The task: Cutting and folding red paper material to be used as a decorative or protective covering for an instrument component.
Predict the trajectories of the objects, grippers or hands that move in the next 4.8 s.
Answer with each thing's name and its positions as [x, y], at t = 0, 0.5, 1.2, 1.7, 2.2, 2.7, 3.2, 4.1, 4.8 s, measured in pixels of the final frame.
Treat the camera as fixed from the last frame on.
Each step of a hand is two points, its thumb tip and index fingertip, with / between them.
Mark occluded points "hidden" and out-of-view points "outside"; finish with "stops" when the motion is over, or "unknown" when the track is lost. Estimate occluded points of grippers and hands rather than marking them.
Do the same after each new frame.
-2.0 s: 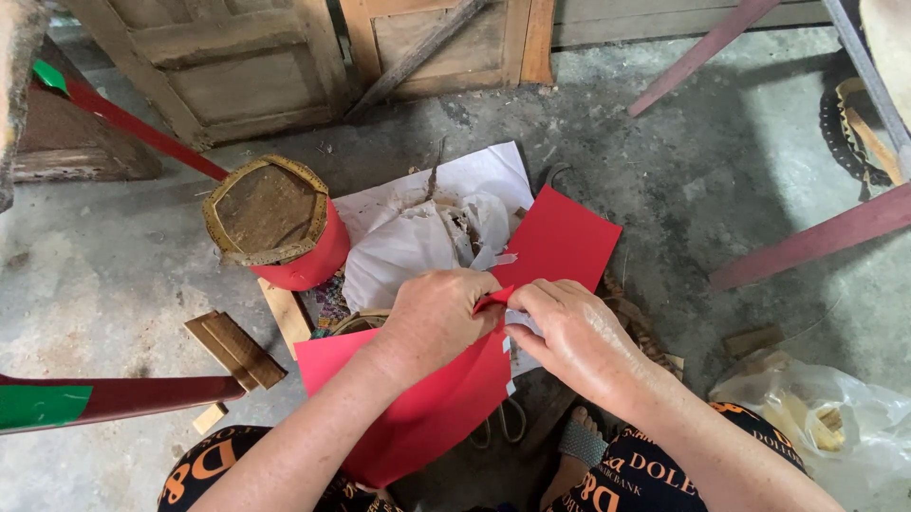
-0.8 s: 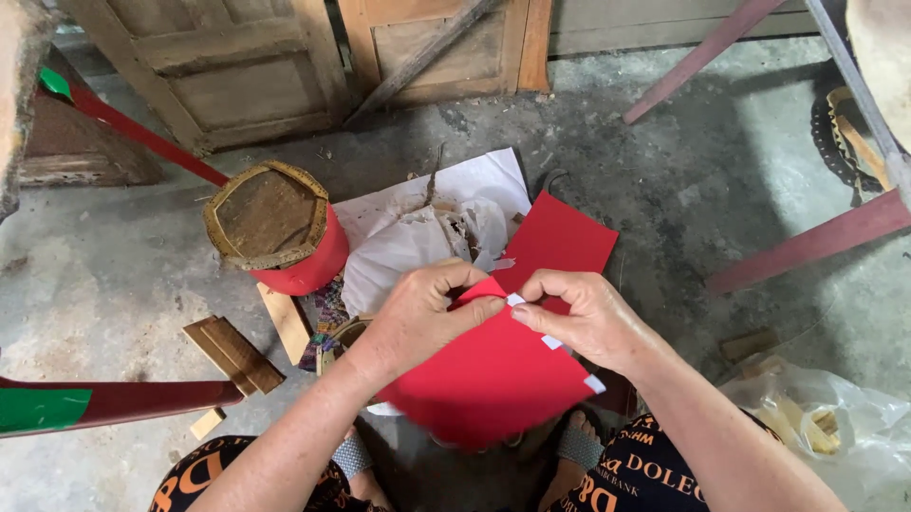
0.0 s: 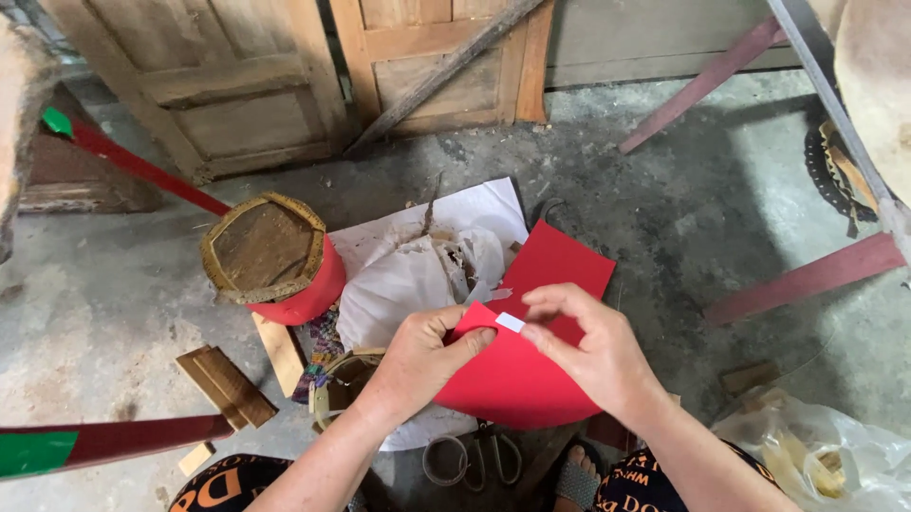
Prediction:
red paper sheet with tape tabs: [505, 377] [501, 340] [509, 337] [512, 339] [515, 339] [524, 339] [513, 343] [514, 335] [497, 363]
white tape backing piece: [510, 323] [517, 307] [527, 313] [526, 313] [524, 311] [531, 317] [524, 309] [531, 310] [517, 310]
left hand: [501, 329]/[507, 340] [502, 323]/[517, 307] [508, 335]/[524, 318] [507, 333]/[523, 320] [502, 327]/[519, 311] [503, 329]/[510, 301] [507, 328]/[520, 316] [510, 337]/[521, 324] [493, 318]/[510, 313]
right hand: [529, 333]/[522, 303] [523, 315]/[522, 311] [526, 317]/[530, 317] [529, 315]/[529, 308] [535, 313]/[536, 303] [552, 311]/[537, 299] [527, 314]/[525, 312] stops

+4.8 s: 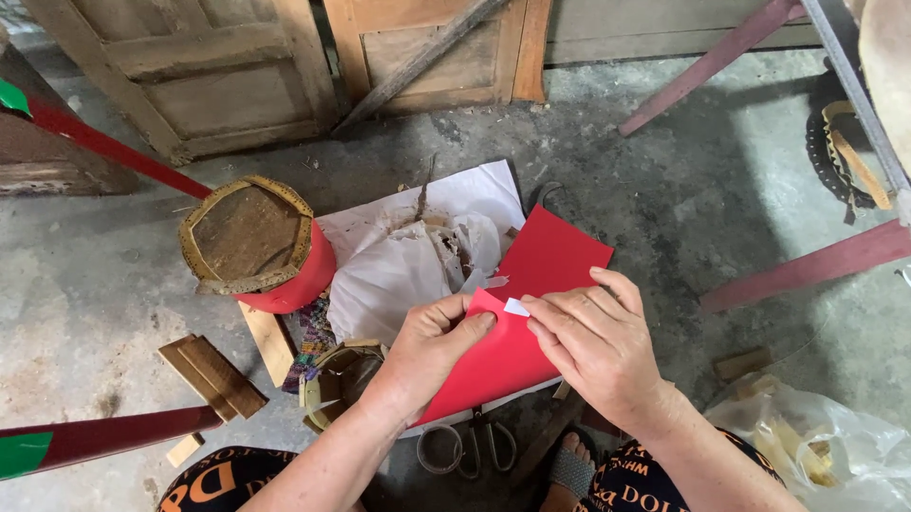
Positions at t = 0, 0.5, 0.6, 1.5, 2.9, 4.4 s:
red paper sheet with tape tabs: [495, 363] [496, 364] [492, 367] [496, 371] [517, 379] [517, 368]
left hand: [490, 314]/[509, 309] [495, 319]/[512, 310] [497, 321]/[514, 309] [502, 327]/[520, 320] [512, 344]/[526, 341] [515, 344]/[528, 342]
right hand: [533, 311]/[526, 302] [539, 311]/[530, 303] [530, 316]/[527, 307] [537, 318]/[534, 320] [534, 323]/[531, 330] [534, 328]/[532, 333]

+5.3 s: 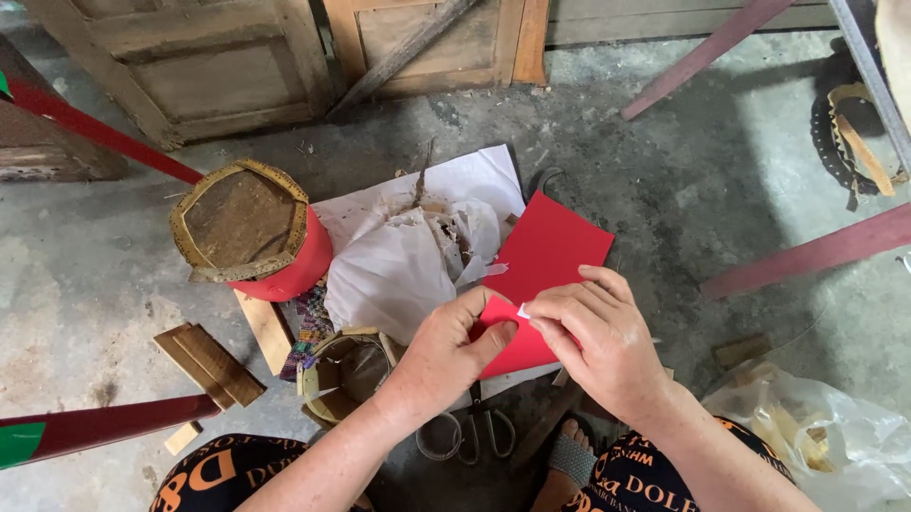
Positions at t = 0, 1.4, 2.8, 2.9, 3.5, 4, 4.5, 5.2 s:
red paper sheet with tape tabs: [518, 344] [520, 323] [524, 339] [521, 333] [523, 317] [514, 327] [523, 322] [525, 343]
white tape backing piece: [524, 310] [532, 297] [536, 293] [533, 290] [541, 296] [532, 296] stops
left hand: [517, 324]/[520, 330] [516, 319]/[526, 310] stops
right hand: [536, 312]/[531, 312] [545, 302]/[536, 305] [547, 295]/[540, 303] [541, 298]/[536, 304] [560, 296]/[550, 308] [538, 296]/[531, 301] [544, 301]/[539, 310] [548, 303]/[543, 310]

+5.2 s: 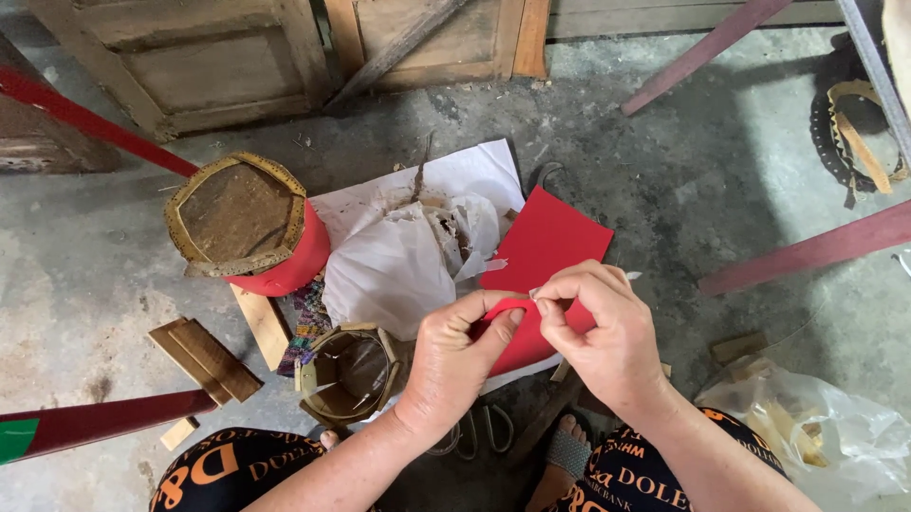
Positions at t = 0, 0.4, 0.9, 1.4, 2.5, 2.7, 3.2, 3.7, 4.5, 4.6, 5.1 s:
red paper sheet with tape tabs: [524, 338] [524, 355] [525, 339] [520, 353] [487, 321] [507, 318] [520, 325] [503, 332] [485, 336] [496, 327] [522, 331]
white tape backing piece: [534, 294] [534, 295] [535, 296] [532, 299] [569, 232] stops
white tape backing piece: hidden hidden hidden hidden [541, 302] [554, 285] [549, 301] [552, 300] [551, 296] [556, 292] [525, 309]
left hand: [518, 314]/[527, 304] [519, 304]/[529, 304] [520, 305]/[529, 305] [529, 305]/[531, 300] [455, 287]/[467, 281] [457, 293]/[409, 247] [467, 311]/[475, 287] [471, 358]/[503, 301] [454, 312]/[466, 291] [456, 291]/[465, 256] [496, 312]/[492, 302]
right hand: [547, 298]/[543, 305] [545, 300]/[538, 303] [545, 298]/[539, 302] [541, 308]/[537, 310] [548, 307]/[541, 306] [558, 294]/[550, 299] [554, 308]/[545, 313] [557, 308]/[545, 306] [557, 317]/[560, 279] [561, 311]/[560, 274] [531, 317]/[525, 289]

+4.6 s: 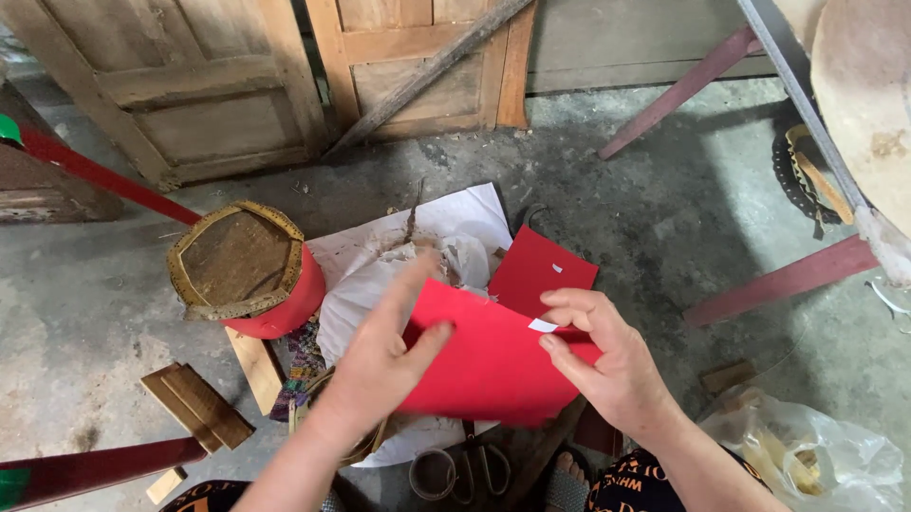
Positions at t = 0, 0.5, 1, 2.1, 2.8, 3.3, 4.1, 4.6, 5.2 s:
red paper sheet with tape tabs: [487, 361] [511, 364] [499, 358] [507, 341] [502, 348] [506, 365] stops
white tape backing piece: [542, 326] [512, 343] [495, 347] [492, 334] [493, 336] [496, 338] [501, 339] stops
left hand: [448, 326]/[456, 294] [486, 346]/[482, 337] [470, 354]/[474, 359] [479, 358]/[490, 364] [485, 358]/[491, 368] [482, 360]/[494, 375] [486, 362]/[501, 373] [493, 361]/[500, 375] [491, 362]/[503, 368]
right hand: [548, 344]/[545, 308] [520, 350]/[513, 324] [510, 345]/[504, 342] [501, 340]/[503, 350] [509, 340]/[506, 348] [516, 340]/[507, 348] [513, 345]/[510, 349] [529, 341]/[522, 358] [522, 346]/[521, 361]

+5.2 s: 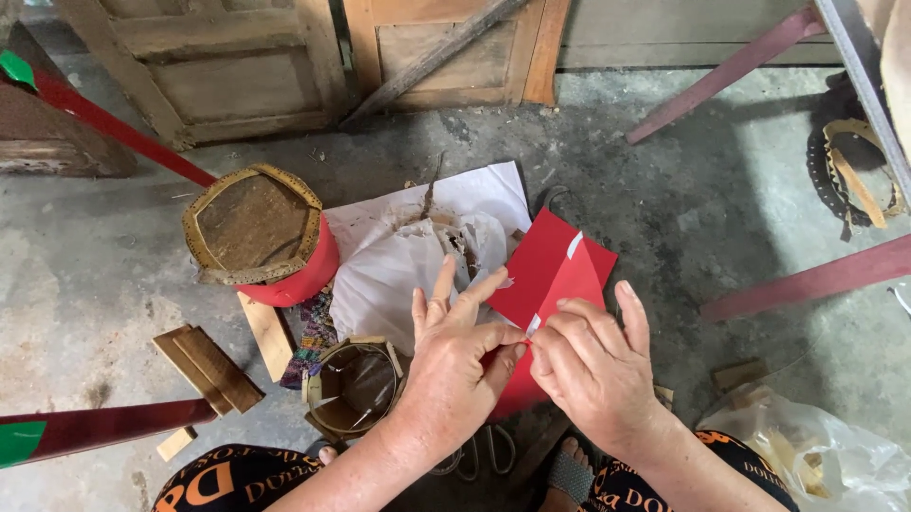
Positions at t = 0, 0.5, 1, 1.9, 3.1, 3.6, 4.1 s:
red paper sheet with tape tabs: [534, 348] [537, 364] [516, 355] [546, 364] [515, 382] [516, 398] [515, 397]
white tape backing piece: [534, 324] [545, 330] [637, 237] [599, 273] stops
left hand: [513, 344]/[526, 350] [503, 349]/[517, 359] [473, 336]/[487, 347] [513, 358]/[528, 325] [507, 355]/[517, 348] stops
right hand: [548, 330]/[546, 345] [574, 315]/[569, 330] [694, 241]/[695, 248] [550, 352]/[549, 361] [537, 329]/[529, 337] [545, 335]/[540, 350] [546, 332]/[541, 349]

